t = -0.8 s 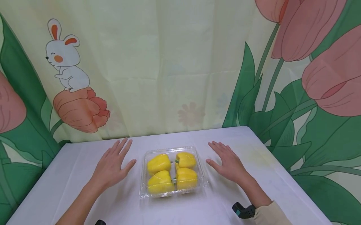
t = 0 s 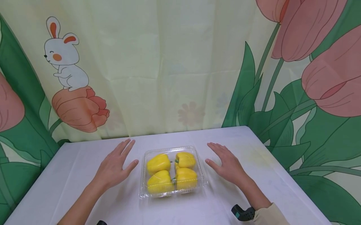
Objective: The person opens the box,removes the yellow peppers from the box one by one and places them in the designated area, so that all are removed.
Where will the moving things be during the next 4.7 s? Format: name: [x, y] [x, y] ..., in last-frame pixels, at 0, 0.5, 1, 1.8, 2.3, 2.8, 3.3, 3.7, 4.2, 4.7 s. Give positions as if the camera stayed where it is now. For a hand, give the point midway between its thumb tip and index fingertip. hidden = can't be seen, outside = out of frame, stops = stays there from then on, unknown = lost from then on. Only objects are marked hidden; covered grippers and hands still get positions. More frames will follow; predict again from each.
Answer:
left hand: [136, 152] [138, 152] [139, 153] [142, 155] [144, 155] [145, 156] [147, 157] [148, 158] stops
right hand: [209, 154] [208, 155] [207, 157] [206, 159] stops

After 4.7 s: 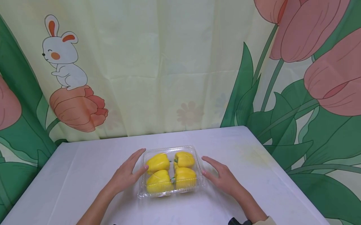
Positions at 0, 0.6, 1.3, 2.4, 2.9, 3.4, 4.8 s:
right hand: [204, 165] [204, 167] [204, 169] [203, 172] [203, 173] [203, 177] [205, 179]

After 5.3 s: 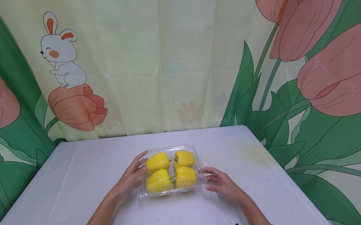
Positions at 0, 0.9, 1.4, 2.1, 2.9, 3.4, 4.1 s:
right hand: [204, 179] [205, 181] [205, 181] [203, 181] [205, 181] [208, 178] [206, 166]

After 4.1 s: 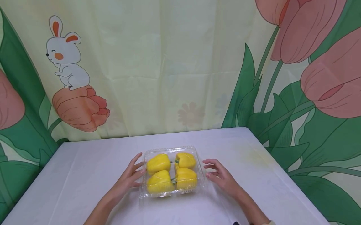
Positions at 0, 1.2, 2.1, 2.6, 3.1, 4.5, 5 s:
left hand: [145, 160] [142, 170] [143, 177] [143, 179] [143, 180] [143, 182] [144, 184]
right hand: [206, 167] [202, 164] [199, 165] [197, 168] [194, 172] [196, 169] [196, 169]

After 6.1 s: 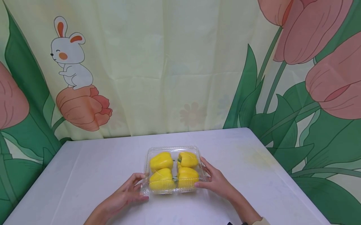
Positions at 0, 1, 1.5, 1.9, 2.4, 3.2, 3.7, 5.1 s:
left hand: [147, 188] [147, 193] [148, 185] [149, 181] stops

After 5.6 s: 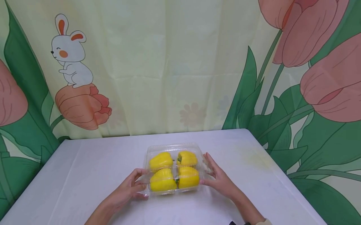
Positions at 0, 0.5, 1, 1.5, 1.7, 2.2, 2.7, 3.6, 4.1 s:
left hand: [150, 180] [150, 180] [150, 179] [150, 173] [150, 169] [150, 163] [149, 161] stops
right hand: [203, 166] [201, 165] [201, 161] [200, 159] [199, 159] [197, 158] [195, 158] [191, 157] [189, 157]

